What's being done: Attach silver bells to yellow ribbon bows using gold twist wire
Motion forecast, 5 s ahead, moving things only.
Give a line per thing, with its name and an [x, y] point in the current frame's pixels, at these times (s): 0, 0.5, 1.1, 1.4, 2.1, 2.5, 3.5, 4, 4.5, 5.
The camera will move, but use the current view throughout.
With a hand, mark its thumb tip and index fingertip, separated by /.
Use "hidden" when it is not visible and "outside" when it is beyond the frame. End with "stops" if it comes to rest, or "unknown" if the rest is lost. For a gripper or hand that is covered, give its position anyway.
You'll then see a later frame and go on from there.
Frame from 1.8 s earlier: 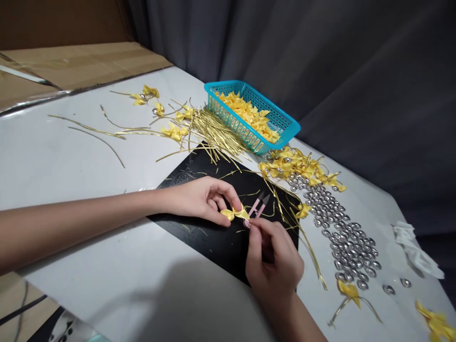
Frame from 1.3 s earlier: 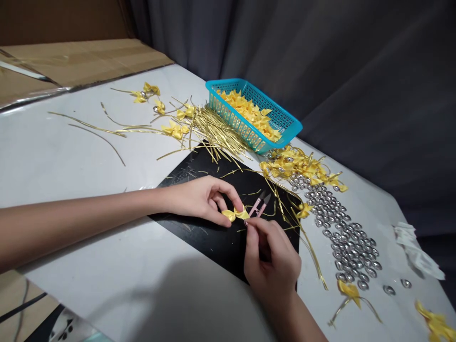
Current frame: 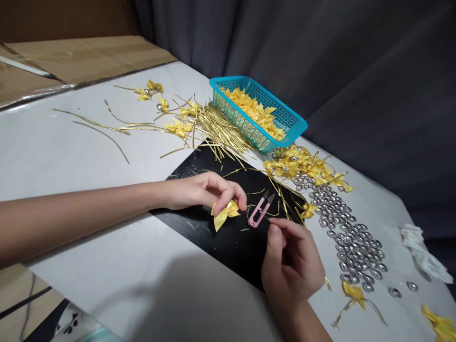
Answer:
yellow ribbon bow: [225, 213] [220, 224] [229, 230] [232, 229] [232, 230] [240, 218] [243, 214] [240, 216] [240, 223] [242, 209]
thin gold wire thread: [266, 218] [266, 218] [248, 229] [248, 233] [246, 242] [246, 247] [243, 251] [244, 245] [245, 245] [258, 248]
left hand: [235, 216]/[211, 217] [233, 223]/[200, 220] [243, 230]/[209, 235] [244, 233]/[218, 239] [236, 233]/[221, 242] [242, 232]/[247, 209] [246, 216]/[246, 217] [246, 220]/[247, 219] [242, 221]/[245, 216] [242, 211]/[244, 210]
right hand: [272, 228]/[269, 221] [273, 227]/[269, 222] [260, 238]/[250, 234] [246, 235]/[238, 242] [246, 227]/[243, 235] [252, 225]/[248, 235] [246, 228]/[243, 235] [246, 222]/[246, 223] [249, 221]/[249, 222] [278, 224]/[280, 213]

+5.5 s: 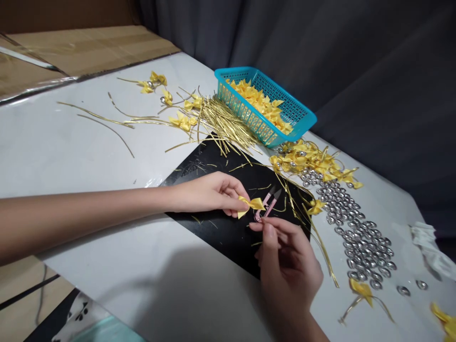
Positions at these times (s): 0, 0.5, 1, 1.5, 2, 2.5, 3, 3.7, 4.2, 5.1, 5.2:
yellow ribbon bow: [250, 205] [249, 215] [248, 215] [248, 215] [254, 212] [269, 223] [269, 220] [267, 234] [265, 245] [258, 245] [263, 238]
thin gold wire thread: [258, 243] [255, 222] [253, 223] [252, 222] [254, 221] hidden hidden hidden hidden hidden [310, 244]
left hand: [252, 209]/[251, 209] [248, 216]/[245, 215] [247, 217]/[244, 216] [247, 216]/[246, 217] [250, 217]/[249, 219] [247, 231]/[260, 235] [242, 228]/[268, 231] [247, 239]/[250, 240] [250, 259]/[241, 260] [242, 247]/[232, 253] [241, 243]/[234, 250]
right hand: [266, 227]/[263, 220] [260, 233]/[256, 226] [260, 233]/[256, 227] [259, 232]/[255, 226] [260, 230]/[257, 223] [261, 237]/[261, 233] [254, 240]/[255, 231] [265, 228]/[256, 226] [283, 240]/[267, 246] unknown

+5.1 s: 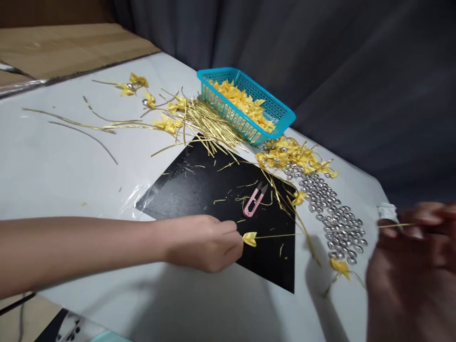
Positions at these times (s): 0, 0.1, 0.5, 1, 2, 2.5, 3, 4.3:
yellow ribbon bow: [248, 238] [252, 232] [242, 232] [230, 252] stops
thin gold wire thread: hidden [293, 232] [252, 228] [239, 247] [237, 246] [246, 218] [247, 215] [244, 223]
silver bell: hidden hidden hidden hidden hidden [266, 206] [259, 209] [250, 221]
left hand: [233, 242]/[224, 250] [232, 238]/[226, 246] [255, 222]/[262, 214] [248, 218]/[239, 233] [249, 219]/[238, 233] [253, 213]/[242, 224] [247, 217]/[237, 225] [253, 217]/[241, 228]

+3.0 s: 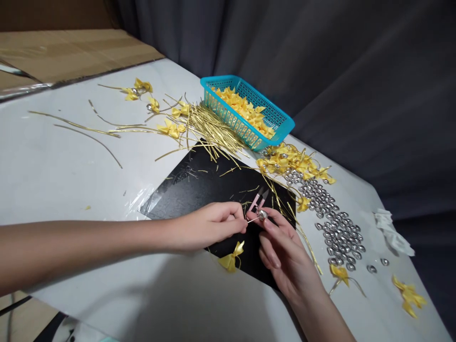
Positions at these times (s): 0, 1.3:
silver bell: [261, 215] [253, 226]
right hand: [265, 220]/[260, 212] [258, 226]/[247, 214]

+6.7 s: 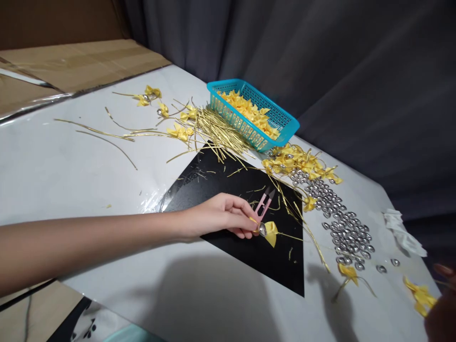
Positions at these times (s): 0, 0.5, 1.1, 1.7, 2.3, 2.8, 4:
yellow ribbon bow: [266, 231] [263, 229] [262, 222] [262, 223] [263, 224] [262, 225] [268, 229]
thin gold wire thread: hidden hidden [285, 250] [270, 247] [268, 246] [268, 248] hidden
silver bell: [262, 230] [253, 241] [259, 230] [257, 240] [256, 239] [256, 240] hidden
left hand: [263, 229]/[261, 226] [261, 226]/[259, 224] [259, 230]/[260, 221] [260, 228]/[265, 222] [263, 227]/[258, 222] [262, 229]/[258, 224] [254, 243]/[270, 253]

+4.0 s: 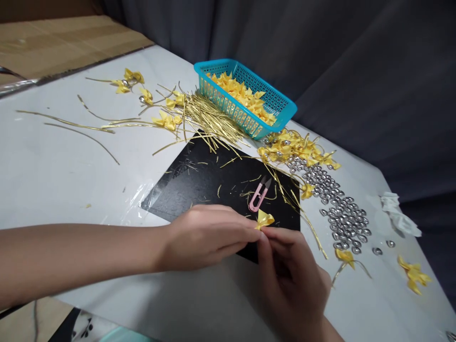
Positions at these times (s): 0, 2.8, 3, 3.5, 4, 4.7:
yellow ribbon bow: [264, 220] [254, 229] [253, 227] [253, 209] [258, 214] [252, 211]
thin gold wire thread: hidden hidden [271, 246] [256, 234] [258, 239] [257, 240]
silver bell: hidden [254, 235] [256, 224] [250, 217] stops
left hand: [248, 237]/[265, 246] [245, 233]/[252, 229] [253, 222]/[252, 223] [252, 206]/[251, 203] [253, 211]/[251, 213] [255, 206]/[250, 213]

